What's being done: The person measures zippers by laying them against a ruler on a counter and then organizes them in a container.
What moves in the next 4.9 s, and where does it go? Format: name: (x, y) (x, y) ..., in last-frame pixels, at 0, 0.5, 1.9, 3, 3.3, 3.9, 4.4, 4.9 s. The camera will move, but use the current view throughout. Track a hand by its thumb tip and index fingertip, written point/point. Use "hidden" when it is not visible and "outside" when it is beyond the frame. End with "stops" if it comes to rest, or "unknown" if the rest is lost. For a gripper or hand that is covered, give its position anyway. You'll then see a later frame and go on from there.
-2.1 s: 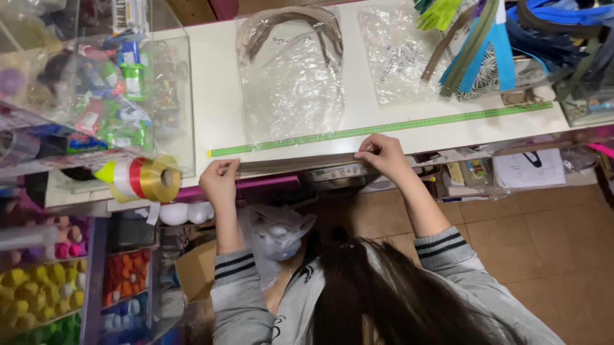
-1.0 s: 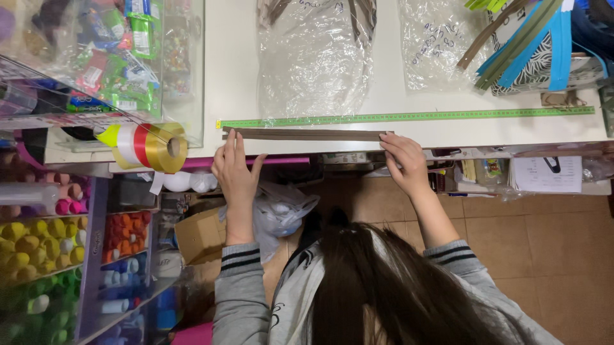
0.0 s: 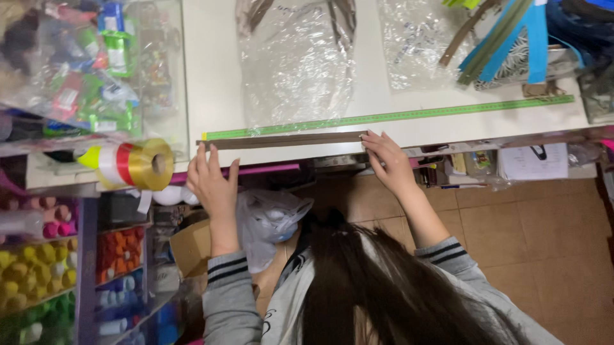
brown zipper: (283, 140) (283, 137) (299, 81) outside outside outside hidden hidden
dark brown zipper: hidden hidden outside outside outside outside outside (559, 4)
left hand: (239, 160)/(214, 148) (237, 159)/(214, 148) (294, 144)/(291, 139) (306, 141)/(308, 121) (301, 147)/(305, 132) (306, 145)/(303, 132) (432, 147)/(437, 137) (492, 130)/(497, 122)
right hand: (366, 152)/(361, 144) (367, 142)/(363, 136) (328, 144)/(327, 139) (281, 9)/outside (281, 0)/outside (284, 77)/(278, 65) (488, 114)/(482, 97) (587, 6)/outside

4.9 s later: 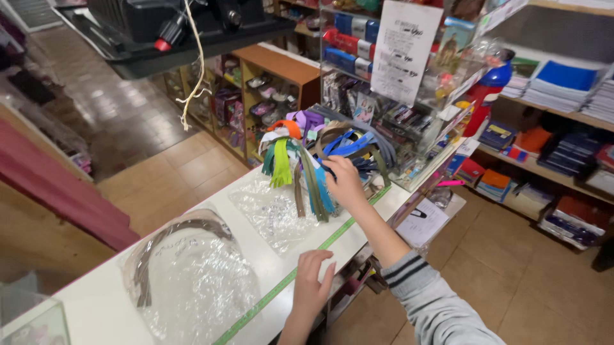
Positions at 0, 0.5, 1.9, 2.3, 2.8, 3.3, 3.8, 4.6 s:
dark brown zipper: (326, 165) (294, 223) outside outside outside outside outside outside
left hand: (332, 264)/(332, 256) (303, 270)/(298, 263) outside outside outside outside outside outside
right hand: (327, 172)/(323, 162) (310, 254)/(307, 244) (278, 332)/(276, 330) (277, 330)/(267, 329) (273, 335)/(264, 334) (275, 330)/(267, 327) (272, 326)/(265, 318) outside

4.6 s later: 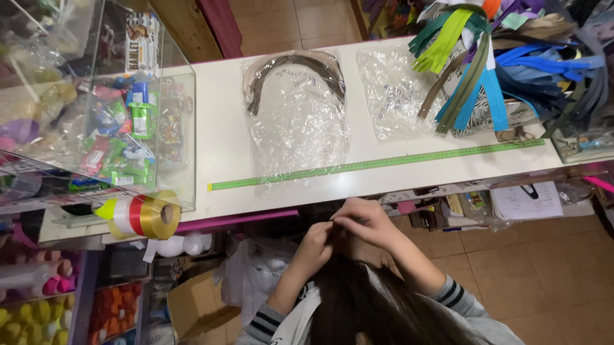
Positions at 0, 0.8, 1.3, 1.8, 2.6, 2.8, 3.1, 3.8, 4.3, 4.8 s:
dark brown zipper: (336, 228) (309, 196) (303, 150) (292, 99) (304, 54) hidden hidden hidden hidden hidden
brown zipper: hidden hidden hidden hidden hidden hidden hidden (568, 58) (559, 51) (543, 64)
bundle of turquoise zippers: (486, 91) (486, 91) (486, 91) (486, 91) (486, 91) (486, 91) (486, 91) (486, 91) (504, 96) (487, 87)
left hand: (336, 237)/(340, 224) (288, 199)/(284, 191) (291, 200)/(289, 190) (304, 158)/(293, 132) (315, 134)/(308, 113) (349, 185)/(345, 163) (425, 176)/(434, 168) (485, 122)/(493, 111) (503, 100)/(539, 77) (492, 95)/(505, 85)
right hand: (336, 216)/(334, 218) (344, 191)/(340, 187) (340, 196)/(336, 190) (307, 155)/(308, 132) (311, 139)/(309, 122) (361, 178)/(351, 163) (497, 150)/(488, 144) (576, 67)/(580, 58) (532, 119)/(535, 118) (520, 81)/(525, 57)

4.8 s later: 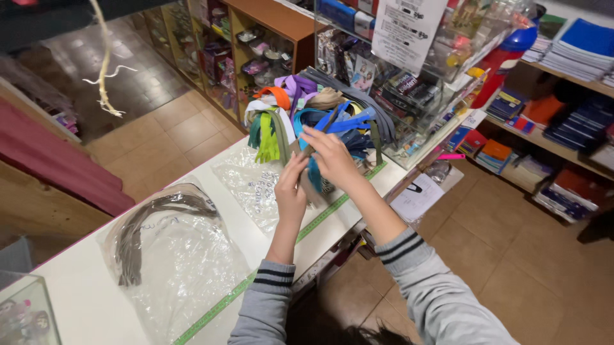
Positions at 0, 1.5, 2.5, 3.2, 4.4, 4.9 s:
brown zipper: (319, 136) (240, 319) outside (213, 336) (203, 334) outside
left hand: (303, 170)/(305, 160) outside outside outside outside outside
right hand: (314, 151)/(303, 137) outside/(195, 344) outside (248, 299)/(246, 293) (255, 308)/(248, 299) (260, 303)/(260, 300)

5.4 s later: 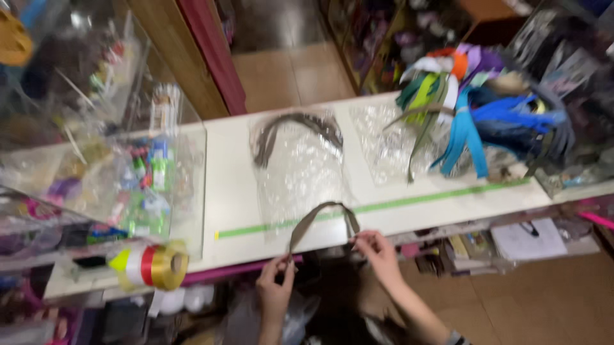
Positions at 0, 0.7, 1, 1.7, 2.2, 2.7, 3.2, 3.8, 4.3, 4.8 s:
brown zipper: (326, 204) (302, 132) (297, 131) stops
taupe brown zipper: (420, 111) (420, 111) (420, 111) (420, 111) (420, 112) (421, 161) (377, 206) (331, 236) (294, 257) (287, 247)
left hand: (290, 263)/(287, 255) (293, 180)/(287, 169) (302, 189)/(286, 165) (418, 224)/(422, 218) (442, 133)/(451, 112) (426, 194)/(429, 169) (391, 255)/(392, 242) (330, 216)/(337, 213) (242, 252)/(237, 246) (229, 250)/(209, 250)
right hand: (359, 239)/(358, 237) (303, 162)/(308, 152) (299, 183)/(308, 155) (439, 247)/(429, 240) (435, 229)/(427, 225) (445, 189)/(437, 182) (388, 193)/(383, 185) (360, 256)/(361, 271) (347, 262)/(343, 260) (343, 236)/(348, 228)

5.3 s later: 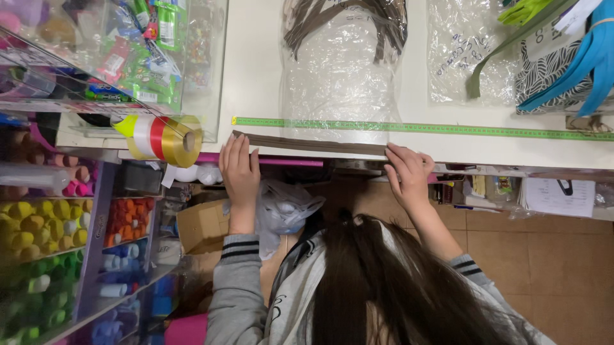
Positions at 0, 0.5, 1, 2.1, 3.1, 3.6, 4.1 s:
taupe brown zipper: (312, 146) (315, 133) (318, 132) (355, 108) outside outside hidden
left hand: (257, 148)/(248, 139) (253, 138)/(246, 128) (241, 145)/(243, 128) (324, 149)/(321, 143) (345, 116)/(345, 86) (349, 122)/(351, 108) (392, 159)/(394, 160)
right hand: (385, 164)/(386, 152) (387, 152)/(392, 139) (392, 148)/(395, 139) (371, 162)/(372, 150) (336, 61)/(332, 42) (325, 8)/outside (390, 143)/(374, 133)

